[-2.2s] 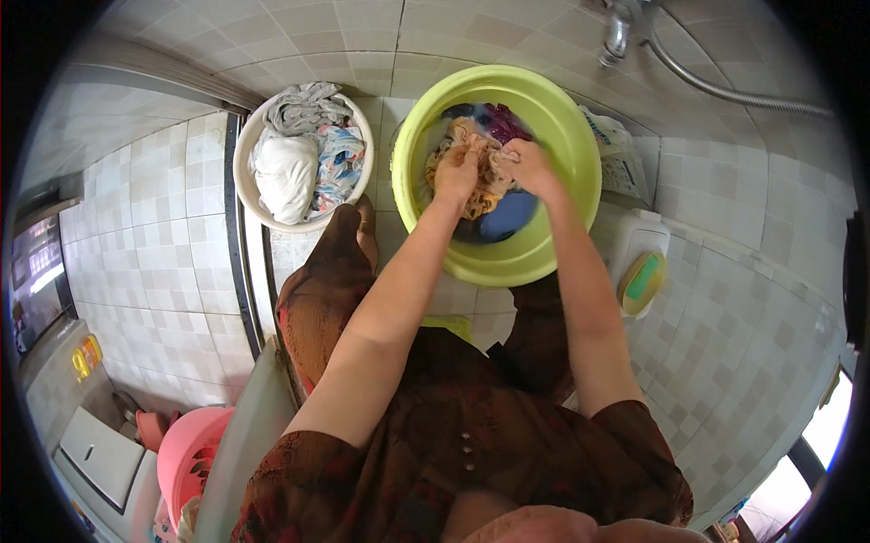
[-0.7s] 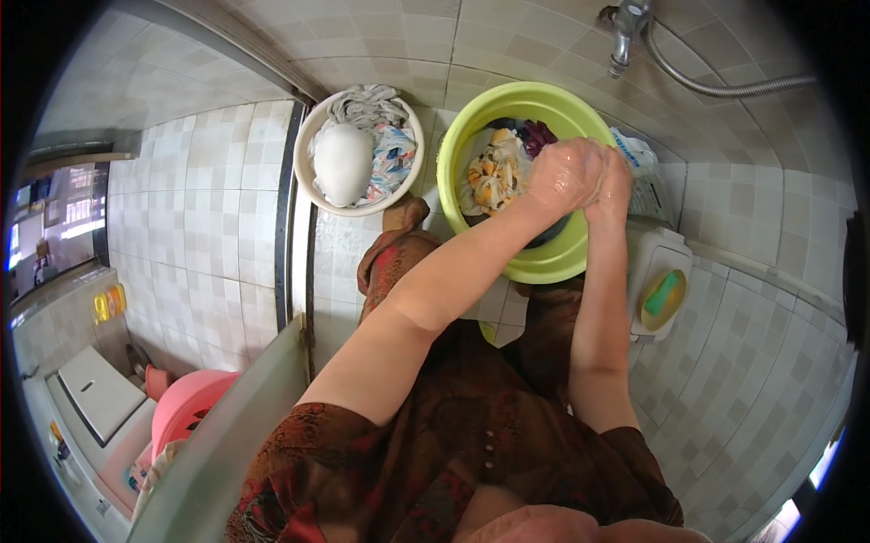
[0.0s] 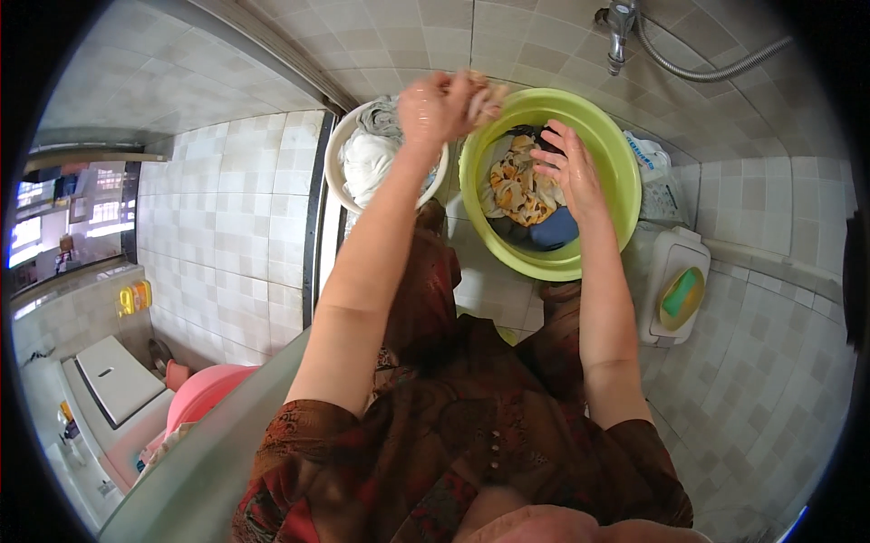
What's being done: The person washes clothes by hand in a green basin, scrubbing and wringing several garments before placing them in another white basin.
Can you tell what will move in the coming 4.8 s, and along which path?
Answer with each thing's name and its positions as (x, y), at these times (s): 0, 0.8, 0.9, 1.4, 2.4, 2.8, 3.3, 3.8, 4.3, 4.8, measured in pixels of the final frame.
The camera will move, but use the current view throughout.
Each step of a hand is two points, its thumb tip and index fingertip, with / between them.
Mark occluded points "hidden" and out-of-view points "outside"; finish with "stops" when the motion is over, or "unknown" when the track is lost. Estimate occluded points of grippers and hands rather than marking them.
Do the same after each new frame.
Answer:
small peach garment: (483, 103) (413, 138) stops
cream garment with orange print: (523, 185) (525, 187) (529, 187) (539, 180) (563, 173) (569, 160) (544, 153) (581, 152) (593, 165) (575, 161)
left hand: (469, 78)/(454, 88) (523, 156)/(517, 144) (525, 164)/(518, 151) (543, 204)/(539, 173) (588, 171)/(581, 167) (545, 129)/(550, 150) (557, 139)/(575, 134) (570, 131)/(562, 118) (550, 172)/(557, 141) (556, 145)/(548, 131)
right hand: (574, 131)/(554, 124) (580, 165)/(578, 160) (584, 166)/(581, 161) (563, 213)/(565, 202) (558, 197)/(575, 171) (603, 164)/(599, 149) (561, 156)/(572, 145) (634, 152)/(625, 146) (646, 149)/(625, 132) (627, 144)/(608, 131)

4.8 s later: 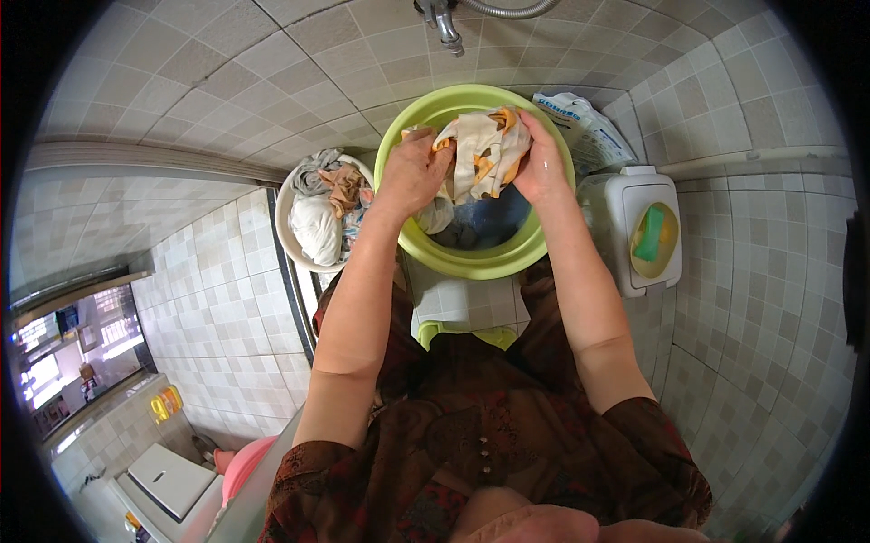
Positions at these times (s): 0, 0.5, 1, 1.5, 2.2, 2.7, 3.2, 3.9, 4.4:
cream garment with orange print: (480, 152) (477, 151) (457, 162) (443, 165) (459, 177) (465, 160) (496, 149) (469, 155) (495, 172)
left hand: (447, 149)/(439, 136) (451, 148)/(448, 153) (403, 119)/(417, 128) (422, 117)/(436, 124) (377, 112)/(371, 97) (417, 120)/(407, 92) (479, 184)/(466, 143) (408, 104)/(433, 99) (488, 191)/(473, 183)
right hand: (524, 112)/(502, 107) (519, 112)/(496, 109) (495, 132)/(499, 136) (458, 163)/(459, 150) (489, 173)/(484, 161) (513, 129)/(493, 124) (538, 112)/(512, 97) (528, 146)/(503, 169) (539, 132)/(518, 129)

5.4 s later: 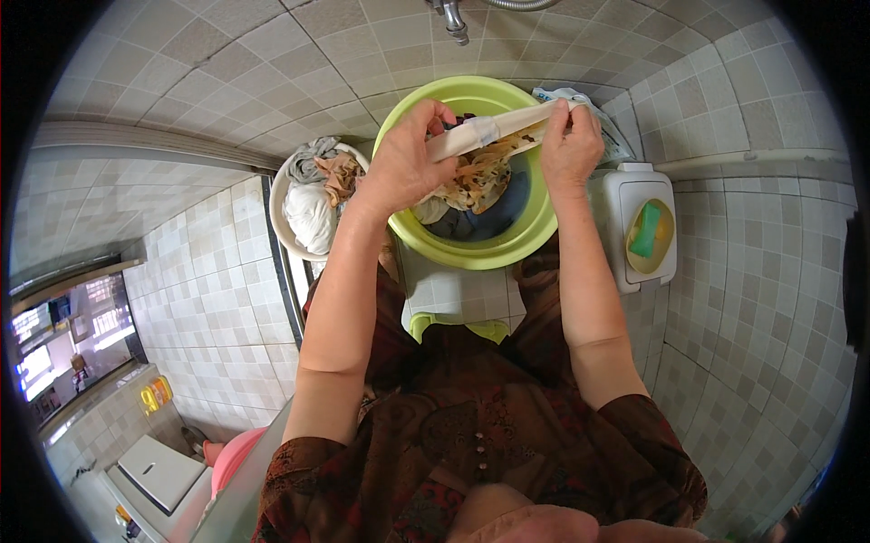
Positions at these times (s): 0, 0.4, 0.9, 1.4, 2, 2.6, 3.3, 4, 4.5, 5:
cream garment with orange print: (481, 162) (473, 157) (463, 151) (462, 152) (462, 148) (508, 147) (454, 164) (505, 133) (495, 166) (481, 209)
left hand: (454, 153)/(447, 127) (434, 130)/(434, 128) (406, 110)/(422, 120) (417, 110)/(426, 121) (399, 99)/(405, 100) (446, 162)/(447, 155) (432, 102)/(450, 102) (475, 152)/(481, 136) (434, 138)/(453, 142) (453, 176)/(470, 169)
right hand: (557, 102)/(563, 120) (555, 101)/(561, 116) (541, 99)/(542, 99) (539, 98)/(530, 112) (537, 112)/(530, 92) (597, 104)/(594, 90) (465, 149)/(475, 112) (590, 32)/(563, 27) (563, 78)/(556, 79) (481, 251)/(506, 202)

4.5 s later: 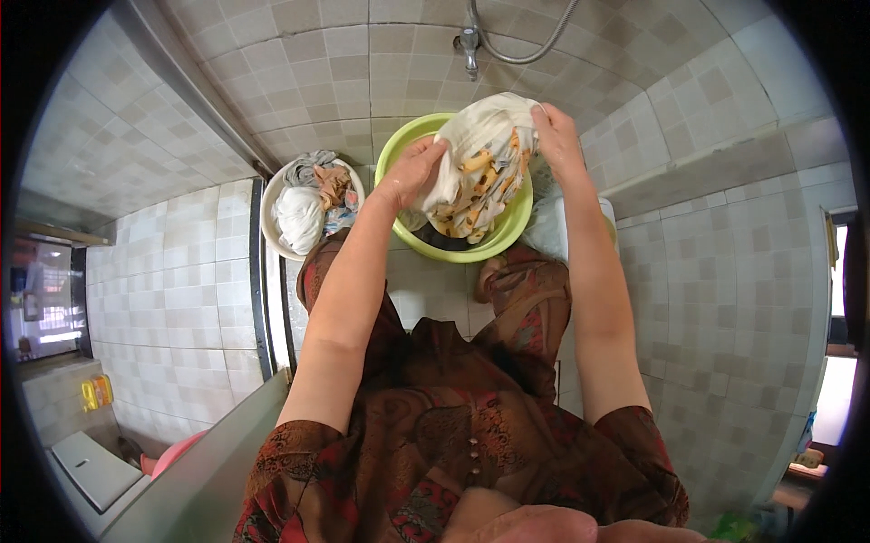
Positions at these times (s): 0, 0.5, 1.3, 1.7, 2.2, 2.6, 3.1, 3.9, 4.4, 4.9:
cream garment with orange print: (483, 166) (464, 207) (451, 210) (463, 199) (467, 207) (470, 210) (474, 189) (458, 211) (463, 199) (464, 210)
green soap bar: (593, 237) (593, 237) (593, 237) (593, 237) (594, 236) (597, 232) (420, 216) (511, 220) (413, 211) (501, 230)
left hand: (443, 139)/(454, 146) (445, 179)/(457, 177) (472, 206)/(478, 198) (448, 184)/(470, 174) (447, 175)/(475, 165) (484, 195)/(489, 195) (425, 175)/(467, 165) (414, 178)/(476, 169) (415, 183)/(461, 169) (432, 172)/(478, 163)
right hand: (535, 107)/(529, 109) (462, 242)/(484, 204) (456, 220)/(452, 213) (420, 243)/(416, 236) (594, 236)/(603, 230) (595, 237)/(605, 222) (418, 225)/(414, 206) (507, 170)/(507, 168) (399, 213)/(400, 185) (502, 186)/(495, 190)

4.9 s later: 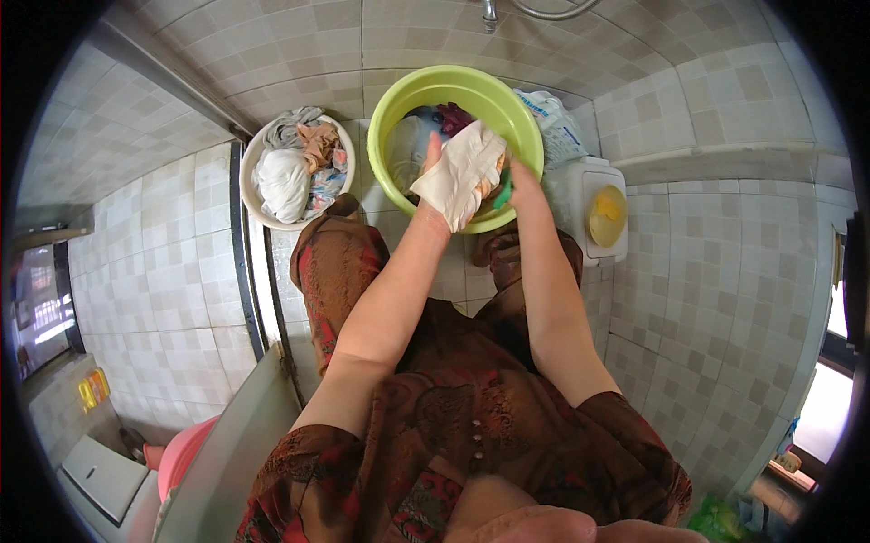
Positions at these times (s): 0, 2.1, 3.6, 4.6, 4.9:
cream garment with orange print: (465, 174) (473, 166) (474, 153) (459, 173) (480, 164)
green soap bar: (503, 194) (527, 157) (440, 136) (486, 178) (573, 168)
left hand: (432, 134)/(486, 125) (402, 125)/(476, 119) (396, 108)/(457, 94) (436, 125)/(462, 129) (480, 107)/(496, 115)
right hand: (505, 147)/(496, 150) (537, 126)/(524, 125) (424, 136)/(429, 96) (450, 116)/(441, 125) (572, 143)/(565, 137)

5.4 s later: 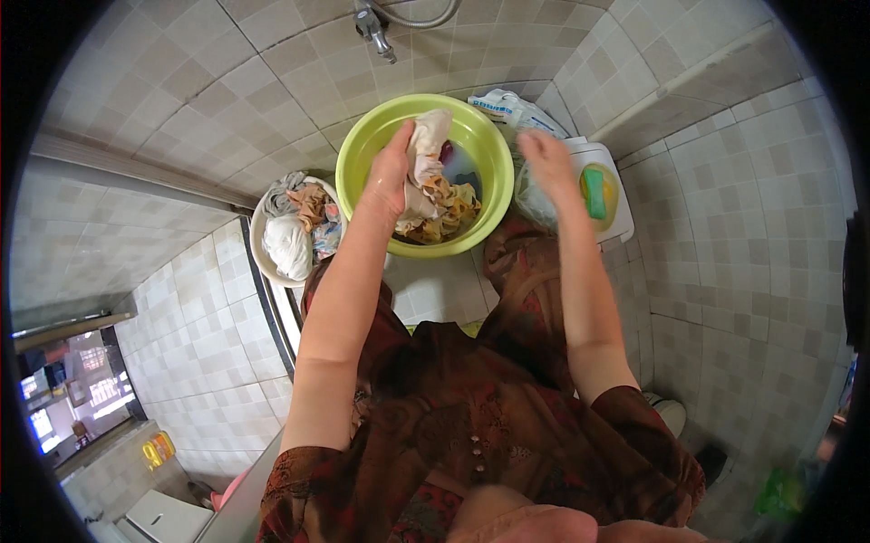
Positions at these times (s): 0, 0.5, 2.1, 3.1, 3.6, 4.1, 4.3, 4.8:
cream garment with orange print: (434, 185) (434, 173) (414, 180) (411, 177) (391, 161) (421, 175) (409, 163) (424, 151)
left hand: (408, 121)/(432, 127) (410, 140)/(418, 153) (425, 136)/(435, 137) (411, 132)/(427, 134) (393, 130)/(398, 137) (411, 127)/(425, 130) (367, 107)/(399, 106) (422, 121)/(425, 132)
right hand: (521, 140)/(523, 137) (452, 99)/(446, 109) (420, 111)/(429, 128) (409, 111)/(418, 129) (375, 152)/(390, 163) (404, 106)/(420, 128) (420, 92)/(413, 117) (447, 84)/(439, 92)

